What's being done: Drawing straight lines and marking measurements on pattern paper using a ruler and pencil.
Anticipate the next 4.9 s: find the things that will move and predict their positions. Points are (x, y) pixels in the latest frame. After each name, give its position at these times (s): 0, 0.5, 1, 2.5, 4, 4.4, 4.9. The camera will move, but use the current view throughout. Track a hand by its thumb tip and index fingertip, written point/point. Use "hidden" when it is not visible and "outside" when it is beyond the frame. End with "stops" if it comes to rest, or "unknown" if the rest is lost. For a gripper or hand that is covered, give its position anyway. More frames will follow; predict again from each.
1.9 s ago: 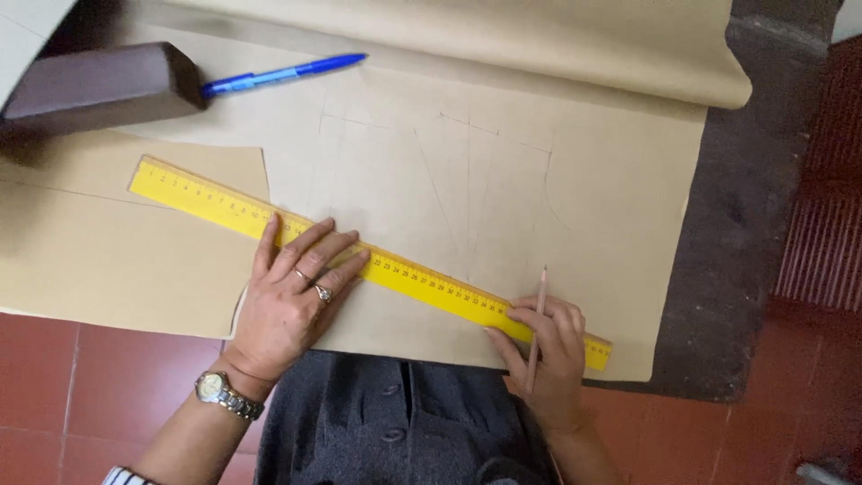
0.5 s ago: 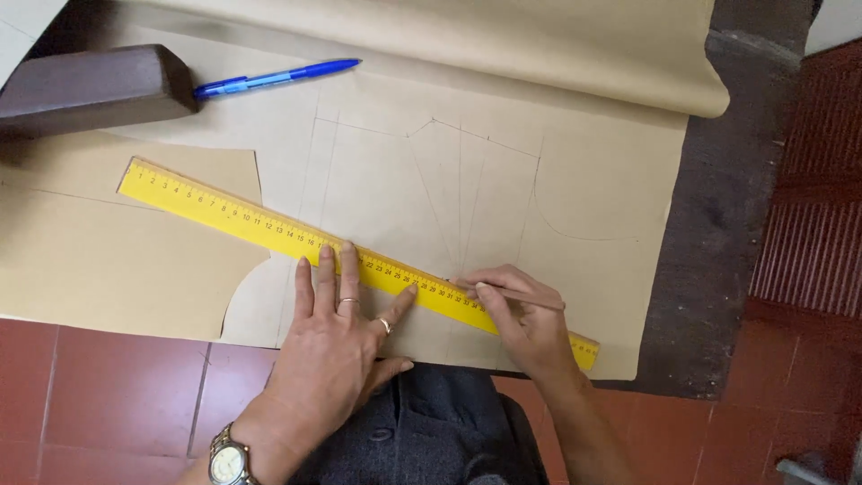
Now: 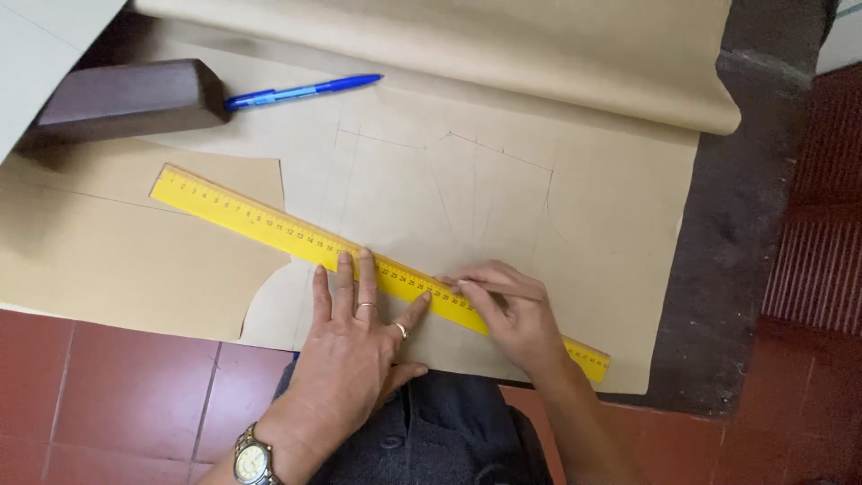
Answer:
yellow ruler: (379, 275) (381, 274) (378, 300) (583, 237) (677, 235) (670, 235) (669, 235)
wooden pencil: (493, 287) (447, 268) (524, 340) (646, 332) (795, 239) (785, 241) (781, 239)
left hand: (425, 369)/(429, 295) (421, 361)/(427, 290) (385, 317)/(379, 291) (276, 234)/(263, 192) stops
right hand: (461, 283)/(447, 279) (419, 274)/(407, 264) (488, 359)/(495, 322) (597, 314)/(634, 304) (741, 240)/(767, 250) (736, 240)/(763, 248) (733, 242)/(760, 249)

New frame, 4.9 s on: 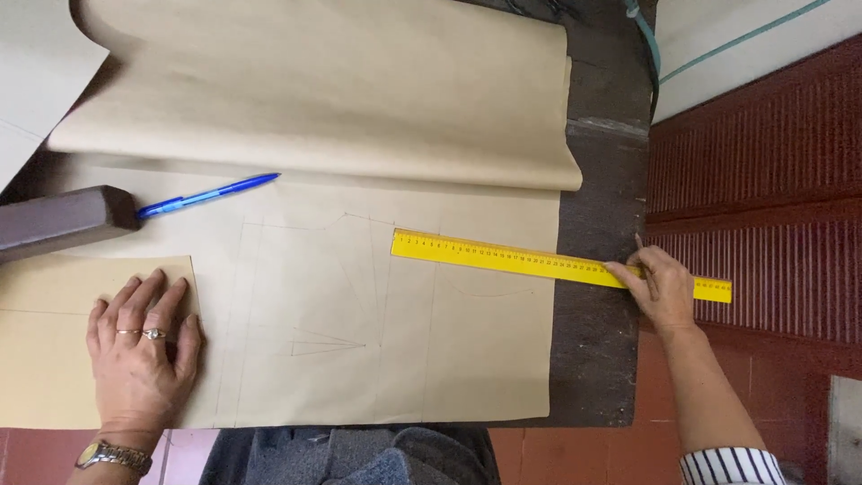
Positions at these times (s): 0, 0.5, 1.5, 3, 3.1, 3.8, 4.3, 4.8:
yellow ruler: (562, 268) (563, 270) (538, 308) (22, 248) outside (107, 269) (135, 275) (138, 273)
wooden pencil: (644, 264) (644, 267) (620, 359) (447, 299) stops
dark brown block weight: (51, 222) (51, 222) (51, 222) (103, 211) (82, 200) (17, 192) stops
left hand: (189, 317)/(180, 284) (189, 317)/(181, 283) (190, 318)/(179, 283) (107, 235)/(86, 196) (75, 221)/(47, 170) (172, 262)/(160, 255) (194, 267)/(187, 254) (191, 265)/(181, 255)
right hand: (610, 269)/(631, 273) (609, 273)/(631, 276) (590, 344)/(593, 353) (432, 287)/(430, 280) stops

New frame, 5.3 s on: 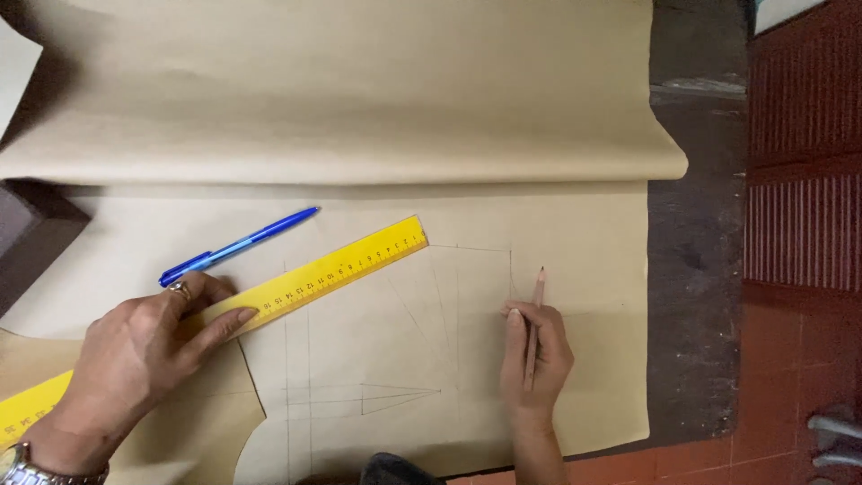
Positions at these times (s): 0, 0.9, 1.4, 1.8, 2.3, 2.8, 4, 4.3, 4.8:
yellow ruler: (182, 337) (177, 324) (175, 316) (173, 316) (171, 320) (177, 321) (95, 260) (146, 280) (186, 285)
wooden pencil: (535, 329) (534, 328) (536, 329) (537, 328) (536, 328) (536, 328) (547, 317) (454, 326) (500, 321)
left hand: (241, 317)/(222, 307) (237, 309)/(217, 294) (233, 301)/(211, 296) (236, 303)/(208, 299) (237, 302)/(207, 301) (238, 305)/(203, 297) (178, 243)/(150, 236) (234, 266)/(199, 246) (260, 277)/(232, 257)
right hand: (520, 317)/(507, 308) (519, 315)/(508, 309) (519, 316)/(510, 309) (520, 317)/(511, 309) (520, 315)/(512, 309) (520, 315)/(510, 307) (536, 310)/(519, 292) (425, 316)/(426, 294) (481, 309)/(475, 293)

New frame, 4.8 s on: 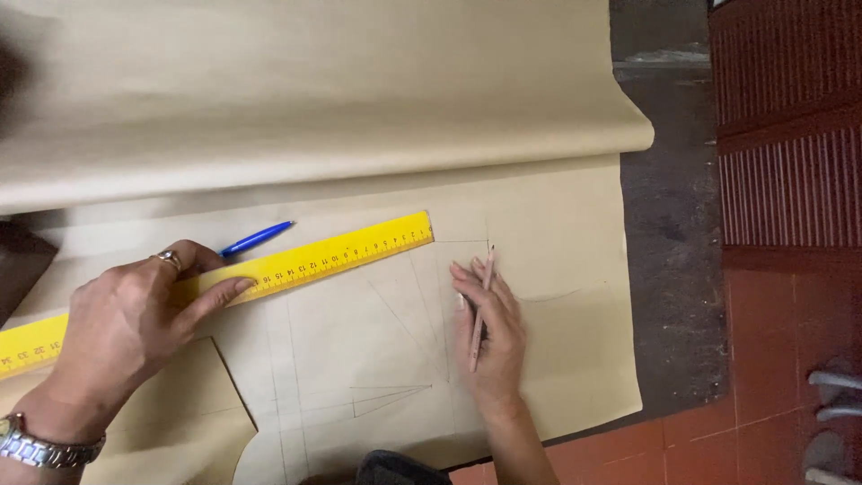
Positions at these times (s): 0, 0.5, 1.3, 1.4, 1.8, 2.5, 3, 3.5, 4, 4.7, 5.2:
yellow ruler: (164, 304) (165, 294) (166, 292) (166, 293) (167, 293) (168, 292) (168, 295) (168, 298) (153, 298) (117, 355) (123, 362)
wooden pencil: (481, 309) (484, 308) (485, 308) (486, 308) (487, 308) (490, 310) (525, 321) (444, 285) (438, 284) (439, 282) (447, 281)
left hand: (239, 289)/(210, 272) (239, 282)/(211, 270) (239, 282)/(212, 269) (240, 282)/(212, 270) (241, 283)/(210, 270) (240, 283)/(211, 269) (244, 283)/(211, 272) (242, 283)/(209, 278) (226, 280)/(195, 269) (162, 326)/(136, 328) (162, 338)/(145, 337)
right hand: (462, 299)/(454, 284) (466, 297)/(459, 283) (469, 299)/(459, 285) (468, 297)/(460, 282) (469, 296)/(460, 280) (475, 299)/(462, 277) (511, 299)/(499, 268) (419, 271)/(413, 269) (414, 272)/(406, 269) (416, 273)/(406, 268) (425, 269)/(414, 265)

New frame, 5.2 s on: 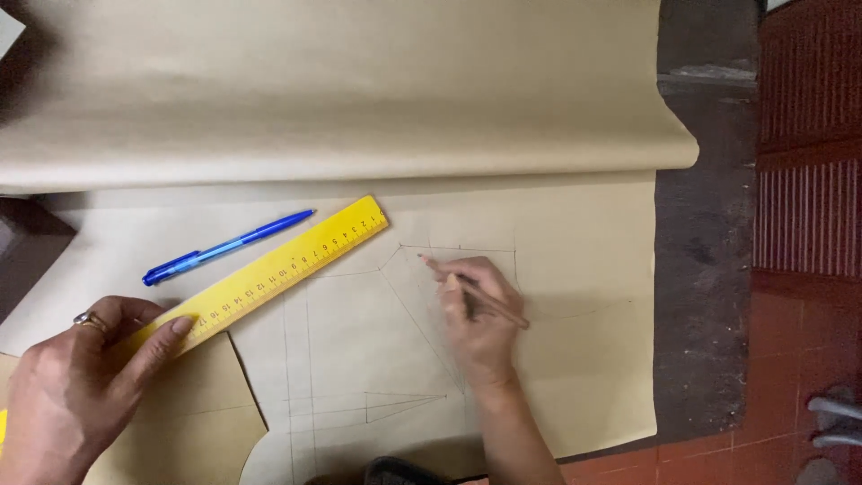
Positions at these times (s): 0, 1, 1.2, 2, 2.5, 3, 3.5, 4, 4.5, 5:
yellow ruler: (137, 349) (129, 365) (132, 367) (136, 352) (186, 290) (187, 283) (191, 284) stops
wooden pencil: (474, 291) (585, 341) (582, 343) (574, 340) (552, 325) (551, 325) (553, 325) (551, 322) (494, 293) (493, 292)
left hand: (177, 327)/(160, 325) (162, 348)/(150, 342) (164, 349)/(155, 343) (175, 333)/(144, 326) (255, 278)/(234, 262) (258, 272)/(229, 266) (260, 273)/(231, 267) (262, 275)/(230, 268) (261, 278)/(225, 270) (258, 276)/(223, 268)
right hand: (452, 277)/(440, 272) (572, 319)/(560, 306) (569, 323)/(557, 310) (561, 321)/(551, 305) (536, 307)/(528, 291) (536, 308)/(530, 293) (539, 307)/(529, 294) (537, 302)/(529, 288) (471, 276)/(464, 271) (469, 275)/(463, 271)

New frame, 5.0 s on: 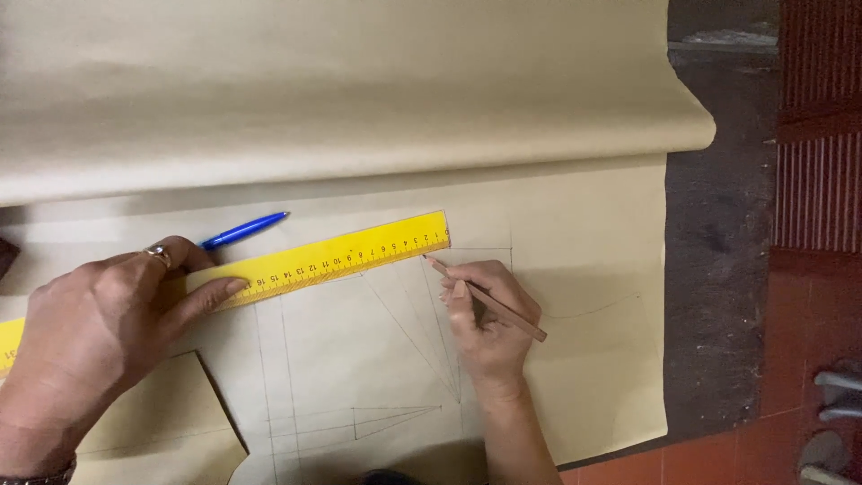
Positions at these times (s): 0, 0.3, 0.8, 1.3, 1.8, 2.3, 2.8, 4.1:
yellow ruler: (156, 303) (156, 303) (155, 302) (154, 302) (154, 302) (155, 301) (155, 301) (222, 286)
wooden pencil: (486, 298) (486, 297) (485, 296) (484, 296) (485, 295) (486, 295) (486, 294) (476, 481)
left hand: (229, 287)/(190, 279) (230, 288)/(191, 280) (230, 285)/(197, 284) (228, 287)/(198, 281) (232, 285)/(199, 279) (231, 286)/(195, 279) (230, 284)/(195, 279) (162, 280)/(134, 250)
right hand: (460, 280)/(453, 274) (461, 278)/(450, 275) (460, 280)/(448, 273) (460, 280)/(448, 273) (462, 282)/(450, 275) (460, 279)/(450, 273) (460, 280)/(449, 271) outside/(453, 429)

